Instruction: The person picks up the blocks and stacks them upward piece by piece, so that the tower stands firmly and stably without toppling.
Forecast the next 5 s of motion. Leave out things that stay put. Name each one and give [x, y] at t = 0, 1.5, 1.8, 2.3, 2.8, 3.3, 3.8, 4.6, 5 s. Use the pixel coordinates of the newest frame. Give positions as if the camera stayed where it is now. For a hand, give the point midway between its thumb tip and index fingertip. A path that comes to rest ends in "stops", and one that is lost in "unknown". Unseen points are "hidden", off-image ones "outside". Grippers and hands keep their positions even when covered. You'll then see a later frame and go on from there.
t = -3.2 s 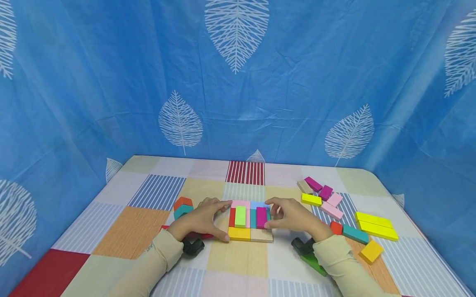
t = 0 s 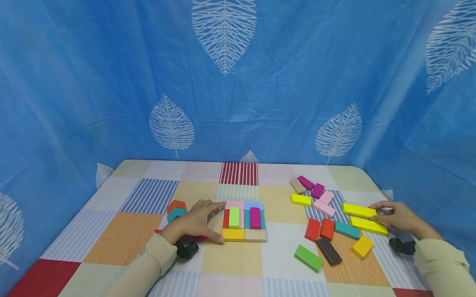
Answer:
long yellow block: [360, 210] [305, 197] [291, 197] [270, 199] [254, 203] [245, 208] stops
right hand: [374, 214] [319, 199] [307, 199] [284, 200] [268, 204] [258, 208] [257, 210] [271, 209] [302, 208]

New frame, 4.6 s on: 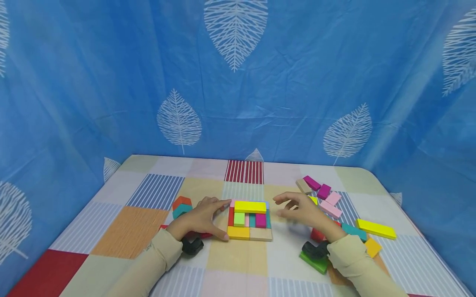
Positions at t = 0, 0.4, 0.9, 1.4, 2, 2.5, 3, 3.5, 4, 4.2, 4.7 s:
long yellow block: [376, 229] [376, 229] [376, 229] [376, 229] [377, 224] [365, 213] [342, 212] [316, 212] [288, 212] [278, 213] [262, 216]
right hand: [277, 207] [309, 208] [363, 211] [390, 223] [385, 231] [374, 219] [352, 217] [325, 216] [297, 216] [287, 216] [270, 220]

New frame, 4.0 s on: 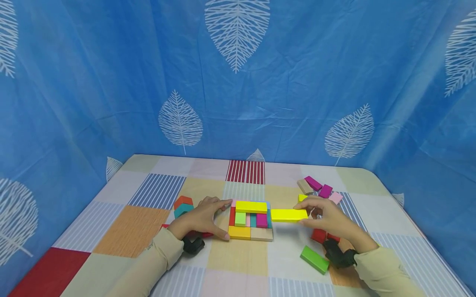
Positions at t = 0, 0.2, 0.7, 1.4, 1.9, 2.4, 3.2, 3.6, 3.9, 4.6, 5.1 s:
long yellow block: [289, 215] [279, 216] [263, 218] [253, 218] stops
short yellow block: [303, 197] [303, 197] [303, 197] [303, 197] [303, 197] [303, 197] [303, 206] [295, 208] [285, 200] [256, 208] [248, 208]
left hand: [233, 220] [233, 220] [233, 221] [240, 215] stops
right hand: [299, 217] [289, 217] [271, 221] [264, 221] [265, 217] [274, 209] [307, 206] [297, 210] [288, 204] [259, 212] [251, 212]

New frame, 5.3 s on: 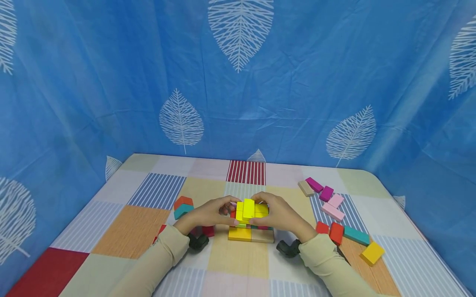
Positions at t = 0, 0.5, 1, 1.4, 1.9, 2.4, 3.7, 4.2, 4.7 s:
pink block: [334, 212] [333, 211] [332, 211] [319, 209] [316, 204] [284, 206] [260, 209] stops
right hand: [252, 212] [296, 201] [339, 211] [323, 210] [319, 208] [284, 209] [261, 213] [262, 210] [306, 190]

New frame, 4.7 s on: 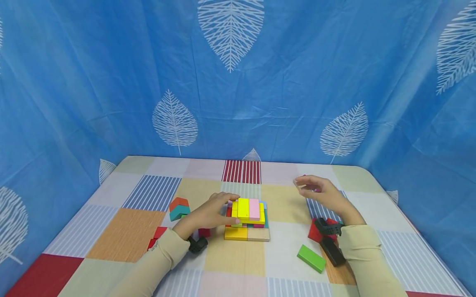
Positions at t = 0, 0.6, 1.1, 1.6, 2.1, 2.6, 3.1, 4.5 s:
pink block: [330, 197] [330, 197] [329, 204] [308, 195] [281, 190] [256, 198] [250, 199] [249, 199]
right hand: [300, 188] [342, 193] [335, 206] [316, 197] [287, 192] [263, 199] [258, 201] [307, 185]

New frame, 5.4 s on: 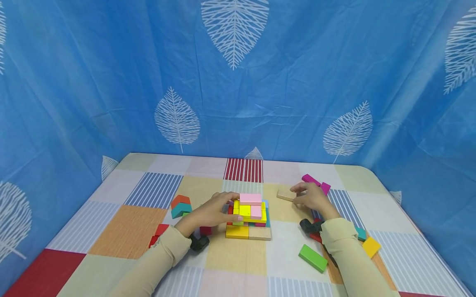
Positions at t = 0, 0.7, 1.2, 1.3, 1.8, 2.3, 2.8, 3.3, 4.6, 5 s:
plain wooden block: [287, 195] [273, 199] [255, 210] [254, 210] stops
red block: [316, 233] [316, 233] [316, 233] [316, 233] [316, 233] [316, 233] [316, 233] [316, 233] [313, 226] [309, 220]
right hand: [295, 198] [282, 200] [264, 210] [263, 211] [263, 206] [262, 207] [261, 207] [271, 205] [319, 227] [316, 225]

